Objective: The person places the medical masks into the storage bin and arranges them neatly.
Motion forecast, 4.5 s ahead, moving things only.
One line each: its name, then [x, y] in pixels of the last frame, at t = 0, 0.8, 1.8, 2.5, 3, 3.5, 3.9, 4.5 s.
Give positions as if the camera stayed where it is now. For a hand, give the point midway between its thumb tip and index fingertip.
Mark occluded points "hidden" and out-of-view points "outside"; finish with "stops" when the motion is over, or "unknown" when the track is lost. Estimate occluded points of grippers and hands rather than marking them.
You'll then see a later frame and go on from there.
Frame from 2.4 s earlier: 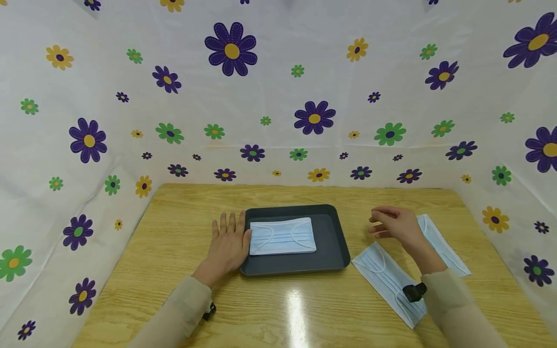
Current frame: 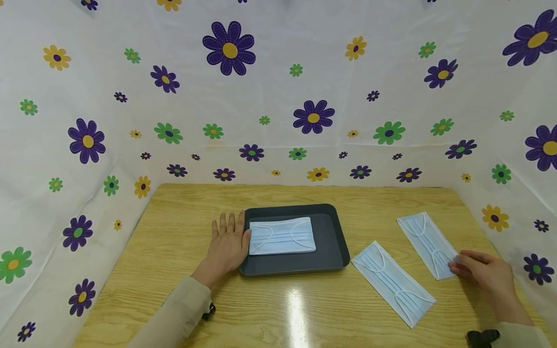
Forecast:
light blue medical mask: [430, 246] [429, 245] [420, 241] [403, 230] [387, 227] [367, 222] [348, 220] [321, 225]
right hand: [453, 250] [448, 249] [448, 238] [427, 225] [408, 219] [387, 211] [366, 209] [335, 210]

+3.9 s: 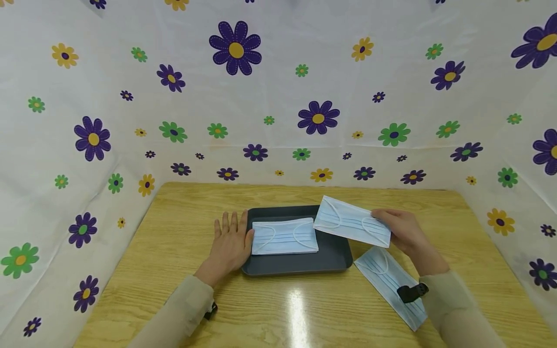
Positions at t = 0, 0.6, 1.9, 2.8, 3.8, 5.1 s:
light blue medical mask: [352, 221] [324, 226] [291, 233] [284, 235] stops
right hand: [370, 210] [339, 211] [305, 217] [298, 218] [301, 215] [313, 216]

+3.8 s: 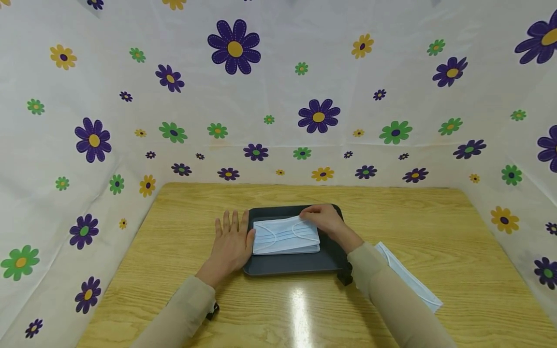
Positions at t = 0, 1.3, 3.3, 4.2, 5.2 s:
right hand: [302, 214] [314, 215] [393, 234] [417, 256] [416, 262]

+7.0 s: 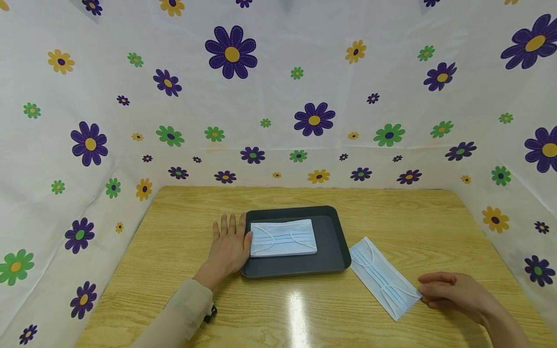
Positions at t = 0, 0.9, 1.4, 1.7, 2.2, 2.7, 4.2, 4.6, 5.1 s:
light blue medical mask: [385, 278] [382, 277] [385, 273] [384, 272] [382, 250] [387, 252] [361, 223] [345, 222] [326, 225]
right hand: [416, 282] [411, 281] [406, 269] [400, 266] [402, 247] [409, 241] [372, 212] [358, 212] [340, 214]

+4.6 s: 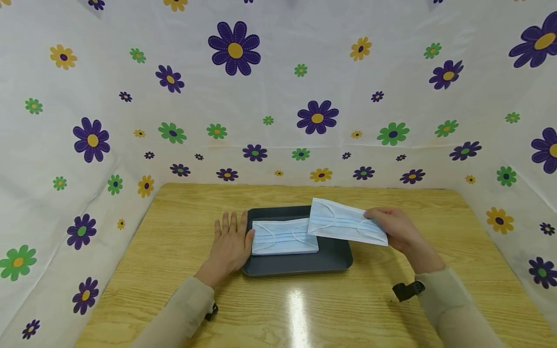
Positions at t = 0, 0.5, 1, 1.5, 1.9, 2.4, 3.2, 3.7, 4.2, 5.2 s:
light blue medical mask: [347, 221] [328, 224] [315, 226] [301, 229] [293, 232] [286, 233] stops
right hand: [361, 211] [342, 213] [329, 215] [316, 217] [308, 218] [301, 219] [303, 221] [304, 221] [300, 219] [307, 218]

